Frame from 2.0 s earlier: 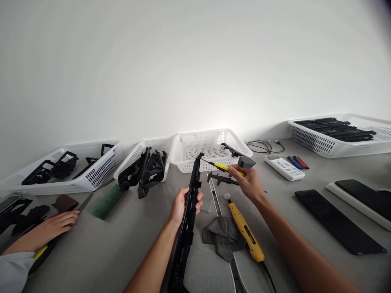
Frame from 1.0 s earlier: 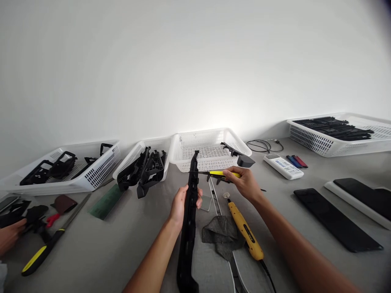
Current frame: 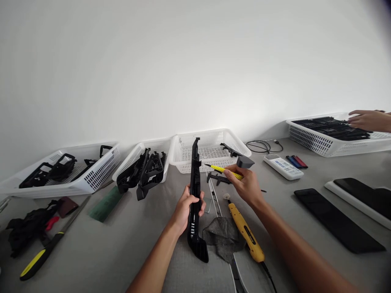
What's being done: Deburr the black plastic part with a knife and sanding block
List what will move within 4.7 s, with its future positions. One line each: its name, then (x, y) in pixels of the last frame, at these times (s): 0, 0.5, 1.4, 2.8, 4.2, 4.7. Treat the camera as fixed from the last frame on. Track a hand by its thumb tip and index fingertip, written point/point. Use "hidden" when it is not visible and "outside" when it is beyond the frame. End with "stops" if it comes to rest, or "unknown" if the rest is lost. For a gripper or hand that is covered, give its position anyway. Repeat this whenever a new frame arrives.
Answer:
long black plastic part: (195, 198) (195, 196) (194, 193) (193, 182) (188, 177) (183, 173)
yellow utility knife: (224, 171) (223, 172) (223, 179) (222, 174) (215, 187) (211, 183)
left hand: (200, 199)/(197, 190) (201, 201)/(198, 192) (201, 200)/(200, 192) (202, 196)/(201, 183) (199, 188)/(199, 188) (198, 194)/(197, 185)
right hand: (224, 171)/(225, 176) (225, 170)/(225, 176) (223, 174)/(225, 180) (223, 172)/(225, 178) (211, 191)/(212, 188) (213, 185)/(215, 186)

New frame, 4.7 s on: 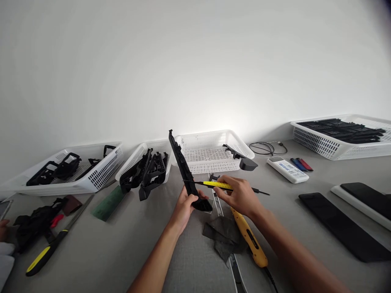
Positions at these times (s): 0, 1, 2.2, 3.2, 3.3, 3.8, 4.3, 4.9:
long black plastic part: (186, 173) (190, 172) (190, 165) (193, 164) (193, 165) (191, 165) (192, 163) (188, 162)
yellow utility knife: (213, 184) (217, 183) (219, 175) (217, 179) (216, 179) (218, 186) (221, 182) (223, 181)
left hand: (200, 195)/(199, 186) (200, 191)/(197, 179) (193, 186)/(195, 182) (197, 187)/(196, 180) (197, 187)/(196, 181) (194, 185)/(196, 183) (199, 190)/(196, 181) (193, 187)/(189, 180)
right hand: (215, 187)/(218, 188) (214, 186)/(212, 183) (220, 179)/(218, 178) (217, 182)/(213, 176) (216, 182)/(212, 177) (217, 186)/(217, 192) (223, 181)/(226, 189) (226, 182)/(233, 190)

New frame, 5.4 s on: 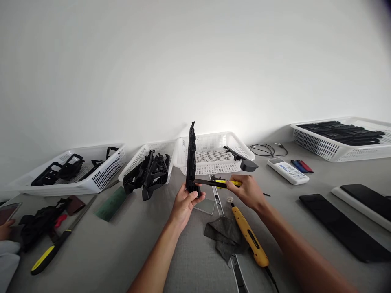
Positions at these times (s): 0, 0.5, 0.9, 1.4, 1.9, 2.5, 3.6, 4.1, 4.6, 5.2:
long black plastic part: (191, 162) (192, 161) (195, 161) (194, 167) (198, 172) (199, 172) (197, 185) (197, 187) (197, 195) (197, 199)
left hand: (200, 191)/(196, 184) (200, 192)/(197, 183) (204, 195)/(199, 188) (207, 196)/(203, 190) (199, 189)/(205, 192) (200, 190)/(206, 189) (203, 193)/(205, 192) (203, 193)/(204, 190) (202, 192)/(204, 188) (201, 190)/(203, 185)
right hand: (227, 181)/(236, 190) (227, 182)/(236, 190) (225, 182)/(231, 190) (225, 181)/(232, 191) (227, 179)/(231, 187) (219, 187)/(222, 187) (224, 181)/(227, 188) (221, 182)/(222, 180) (221, 183)/(224, 188) (223, 180)/(223, 182)

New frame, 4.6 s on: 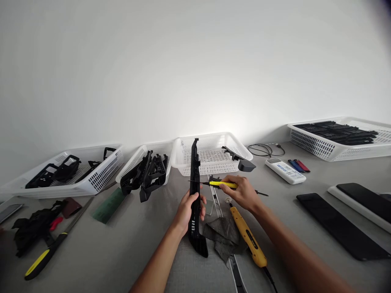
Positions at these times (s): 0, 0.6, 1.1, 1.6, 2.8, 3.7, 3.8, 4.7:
long black plastic part: (195, 196) (195, 199) (195, 201) (195, 202) (190, 217) (190, 222) stops
yellow utility knife: (220, 184) (221, 179) (221, 179) (222, 180) (220, 180) (222, 179) (224, 177) (220, 179)
left hand: (200, 192)/(202, 188) (199, 191)/(201, 185) (199, 191)/(200, 194) (199, 190)/(200, 196) (190, 187)/(193, 186) (193, 187)/(198, 208) (193, 186)/(198, 209) (192, 188)/(194, 188)
right hand: (219, 183)/(222, 188) (221, 180)/(222, 182) (220, 180)/(222, 184) (220, 181)/(221, 183) (223, 179)/(224, 185) (225, 178)/(228, 185) (226, 176)/(227, 183) (222, 179)/(222, 182)

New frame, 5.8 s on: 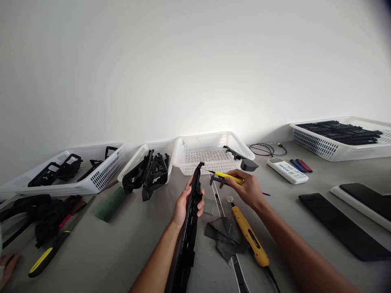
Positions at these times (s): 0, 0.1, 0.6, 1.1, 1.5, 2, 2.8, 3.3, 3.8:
long black plastic part: (189, 225) (190, 226) (189, 225) (187, 227) (188, 226) (201, 206) (191, 212) (185, 203) (181, 206)
yellow utility knife: (227, 177) (225, 177) (228, 174) (222, 180) (221, 177) (231, 171) (223, 182) (250, 197) (241, 208)
left hand: (193, 186)/(196, 175) (193, 187)/(195, 175) (194, 187)/(196, 176) (191, 185)/(195, 176) (189, 187)/(198, 182) (213, 203)/(205, 187) (189, 220)/(195, 212) (177, 216)/(191, 218) (177, 218)/(189, 221)
right hand: (225, 177)/(226, 179) (224, 178)/(224, 180) (226, 175)/(226, 175) (223, 179)/(224, 186) (223, 178)/(222, 180) (231, 172)/(230, 170) (227, 182)/(223, 184) (250, 206)/(248, 195) (243, 217)/(238, 201)

